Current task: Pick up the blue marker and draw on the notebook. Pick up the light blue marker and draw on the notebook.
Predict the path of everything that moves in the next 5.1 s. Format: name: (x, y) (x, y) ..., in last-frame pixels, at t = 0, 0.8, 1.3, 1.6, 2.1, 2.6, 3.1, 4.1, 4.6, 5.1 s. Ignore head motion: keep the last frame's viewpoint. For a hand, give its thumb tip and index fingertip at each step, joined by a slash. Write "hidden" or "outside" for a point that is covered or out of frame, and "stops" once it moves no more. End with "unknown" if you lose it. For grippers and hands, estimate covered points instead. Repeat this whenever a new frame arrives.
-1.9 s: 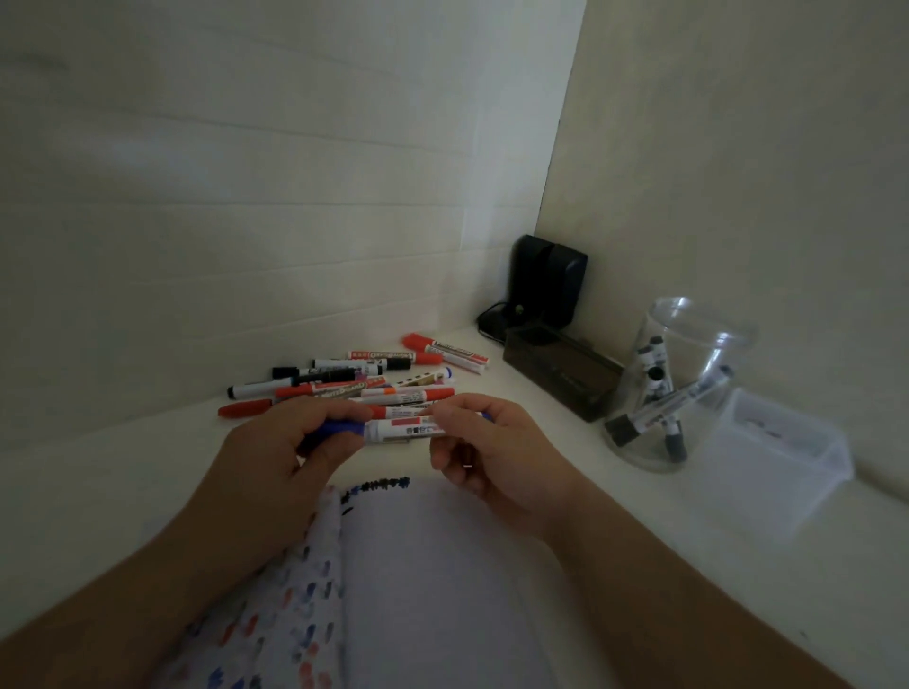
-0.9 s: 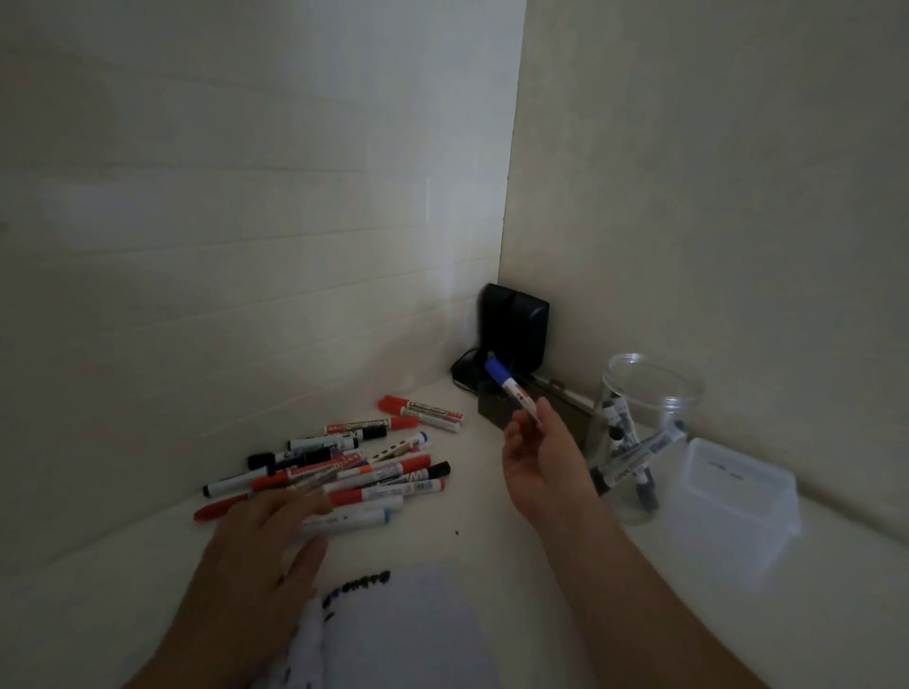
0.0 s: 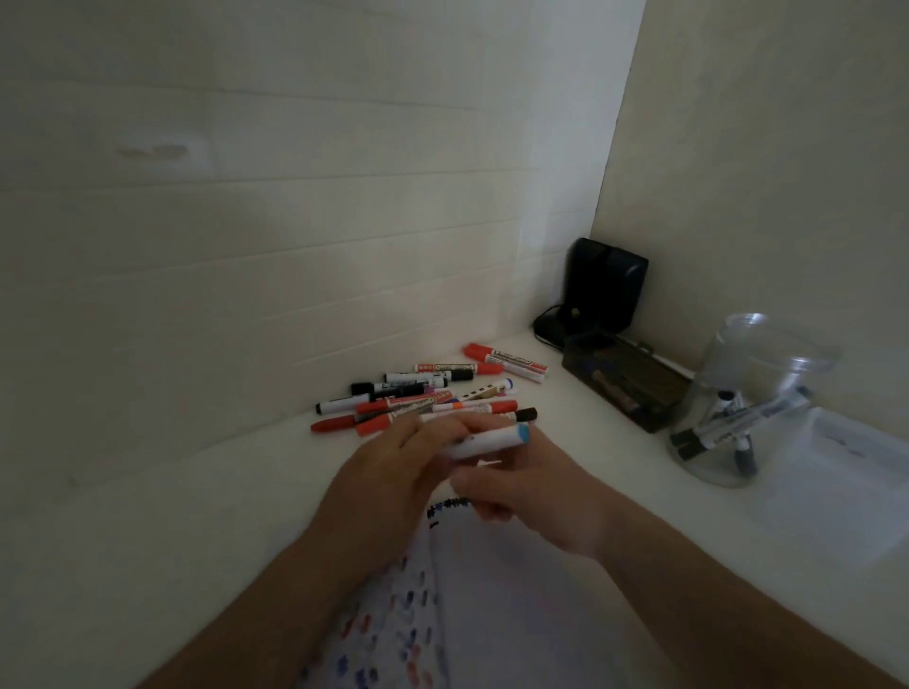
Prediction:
white marker with light blue end: (472, 446) (540, 443) (554, 457) (552, 456) (555, 454) (554, 457) (559, 452) (493, 460) (491, 458) (764, 621)
left hand: (448, 452)/(467, 423) (470, 474)/(470, 423) (476, 542)/(463, 496) (474, 541)/(463, 496) (474, 540)/(462, 498) (476, 540)/(464, 498) (476, 537)/(466, 482) (451, 479)/(451, 458) (455, 462)/(446, 465) (704, 597)/(721, 597)
right hand: (454, 468)/(439, 440) (510, 446)/(500, 447) (504, 481)/(516, 482) (501, 482)/(517, 485) (508, 478)/(526, 481) (507, 478)/(521, 481) (510, 476)/(529, 478) (510, 449)/(497, 458) (501, 447)/(494, 458) (840, 651)/(864, 671)

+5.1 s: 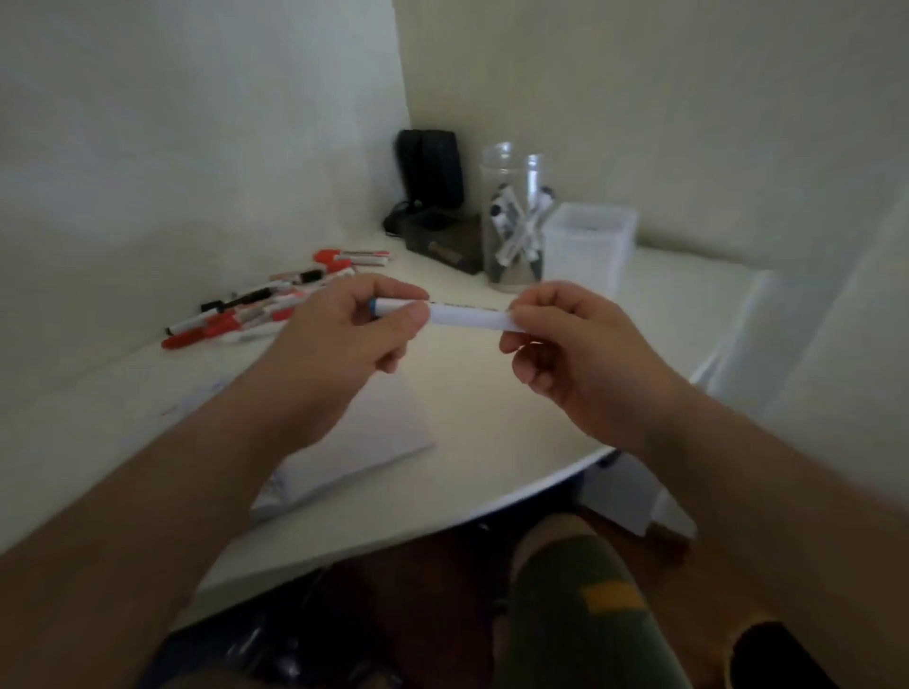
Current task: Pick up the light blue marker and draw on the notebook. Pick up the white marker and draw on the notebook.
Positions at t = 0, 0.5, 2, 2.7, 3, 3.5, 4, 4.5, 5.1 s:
white marker with light blue end: (462, 315) outside hidden hidden hidden hidden hidden hidden hidden
all-white marker: hidden hidden (271, 326) (287, 301) (286, 303) (269, 298) (250, 312) (303, 293) (318, 280)
left hand: (418, 311)/(427, 307) outside (255, 338)/(255, 330) (279, 316)/(293, 301) (285, 314)/(300, 301) (274, 309)/(279, 305) (229, 294)/(215, 275) (281, 321)/(289, 314) (295, 337)/(279, 305)
right hand: (511, 318)/(515, 319) outside (305, 314)/(295, 309) (281, 292)/(286, 304) (281, 292)/(294, 301) (269, 280)/(280, 293) (277, 334)/(264, 337) (276, 298)/(294, 305) (298, 269)/(291, 277)

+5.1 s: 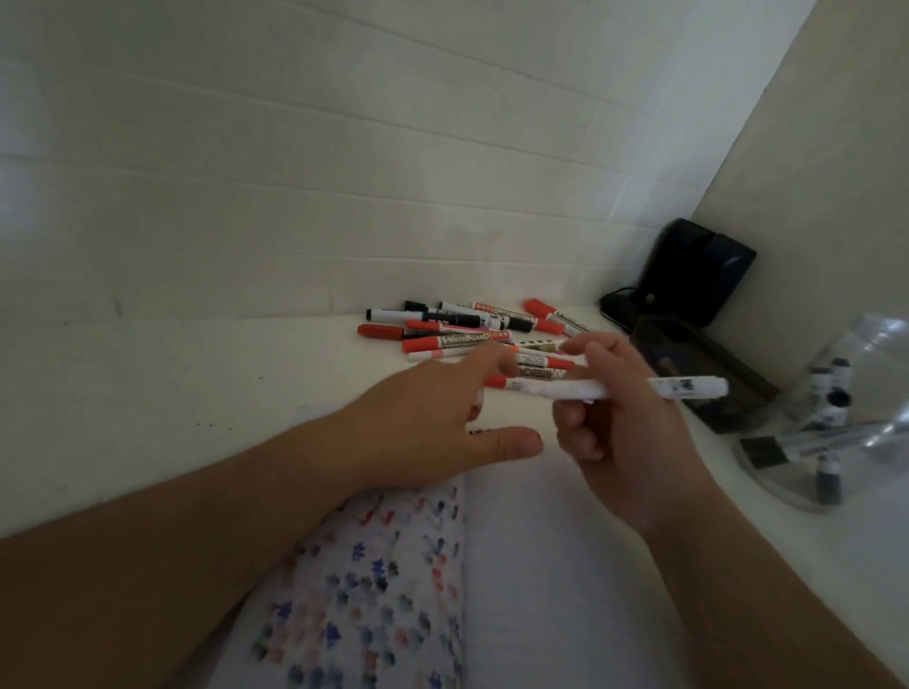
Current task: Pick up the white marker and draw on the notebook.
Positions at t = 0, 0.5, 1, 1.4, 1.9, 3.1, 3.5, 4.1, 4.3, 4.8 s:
all-white marker: (611, 388) (623, 414) (616, 415) (614, 419) (614, 420) (559, 400) (558, 391) (587, 431) (882, 648) outside
left hand: (543, 441)/(526, 377) (521, 483)/(506, 430) (523, 488)/(508, 430) (522, 489)/(509, 431) (523, 490)/(510, 433) (505, 407)/(507, 395) (506, 364)/(514, 378) (546, 429)/(535, 433) (787, 588)/(809, 577) outside
right hand: (575, 350)/(565, 357) (556, 428)/(580, 427) (552, 425)/(579, 430) (552, 432)/(579, 438) (553, 433)/(578, 439) (604, 404)/(566, 391) (576, 403)/(569, 393) (649, 436)/(657, 439) outside outside

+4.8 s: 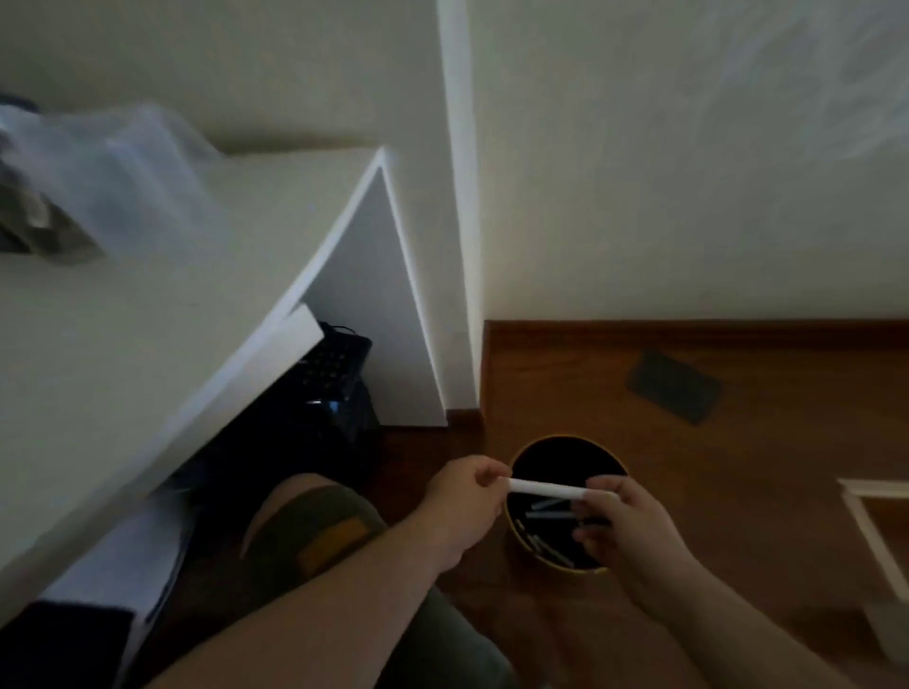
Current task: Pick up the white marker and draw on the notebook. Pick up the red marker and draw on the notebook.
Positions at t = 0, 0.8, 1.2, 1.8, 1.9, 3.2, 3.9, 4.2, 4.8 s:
left hand: (507, 482)/(519, 477) (192, 242)/(199, 184) outside outside outside outside outside outside outside
right hand: (586, 497)/(582, 494) (234, 315)/(195, 281) outside outside outside outside outside outside outside

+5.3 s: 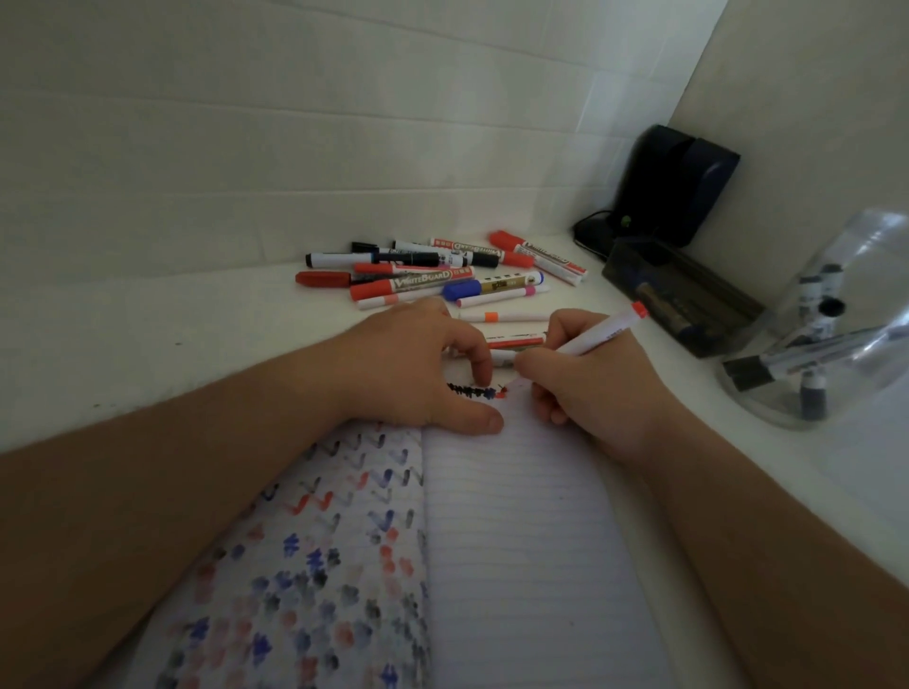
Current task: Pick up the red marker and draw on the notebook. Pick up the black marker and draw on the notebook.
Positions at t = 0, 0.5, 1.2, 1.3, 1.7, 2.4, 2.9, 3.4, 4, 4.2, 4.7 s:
slim red-capped marker: (577, 345) (573, 348) (595, 306) (589, 310) (542, 317) (544, 287) (817, 420) outside outside stops
black whiteboard marker: (504, 357) (504, 357) (504, 357) (504, 357) (504, 357) (504, 357) (504, 357) (504, 357) (556, 364) (562, 356) (582, 329)
left hand: (508, 423)/(493, 380) (509, 424)/(493, 381) (475, 314)/(475, 299) (478, 314)/(478, 302) (486, 324)/(496, 314) (495, 275)/(493, 290) (798, 445)/(808, 429) (573, 399)/(605, 400) (554, 363)/(533, 345) (581, 340)/(558, 315) (539, 341)/(540, 345)
right hand: (521, 368)/(546, 366) (517, 364)/(539, 366) (615, 305)/(569, 295) (608, 309)/(562, 299) (563, 310)/(554, 313) (559, 271)/(542, 285) (908, 408)/(863, 435) outside (748, 390)/(754, 357) (572, 357)/(566, 312) (557, 298)/(556, 299)

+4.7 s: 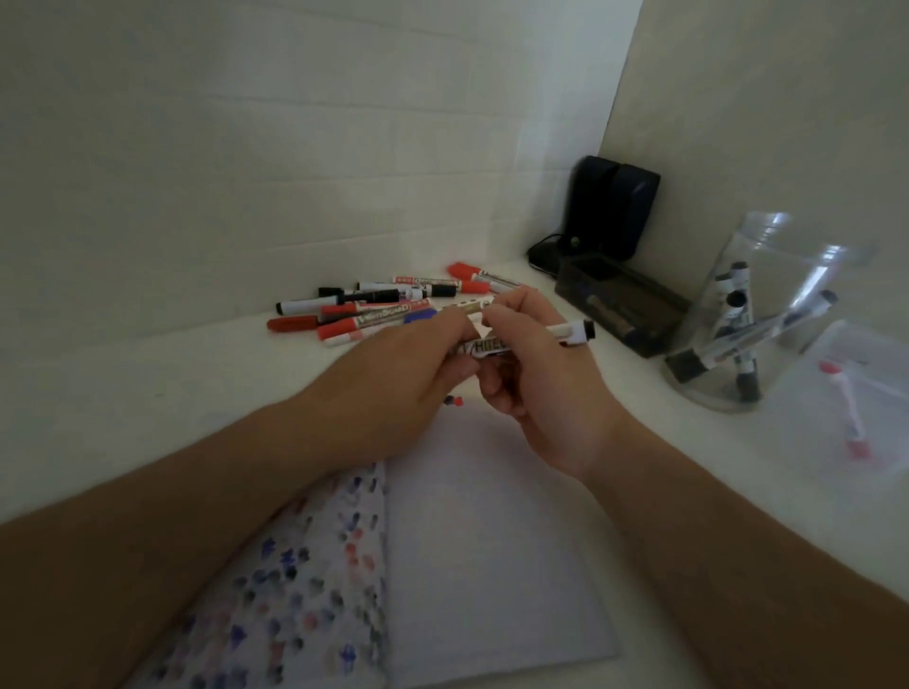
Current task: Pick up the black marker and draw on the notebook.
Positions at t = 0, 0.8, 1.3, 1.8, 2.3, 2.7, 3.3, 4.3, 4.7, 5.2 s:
black whiteboard marker: (514, 341) (569, 363) (558, 369) (559, 371) (561, 370) (560, 369) (564, 351) (531, 342) (533, 342) (508, 338)
left hand: (475, 355)/(474, 358) (462, 429)/(442, 378) (467, 428)/(460, 391) (468, 430)/(458, 393) (469, 430)/(459, 391) (467, 429)/(460, 389) (431, 369)/(439, 338) (440, 334)/(465, 319) (440, 342)/(467, 313) (481, 358)/(499, 335)
right hand: (488, 316)/(487, 317) (494, 375)/(507, 372) (488, 381)/(505, 384) (490, 385)/(511, 389) (492, 381)/(510, 386) (492, 380)/(509, 386) (495, 345)/(503, 347) (533, 323)/(493, 333) (522, 322)/(495, 336) (551, 309)/(566, 317)

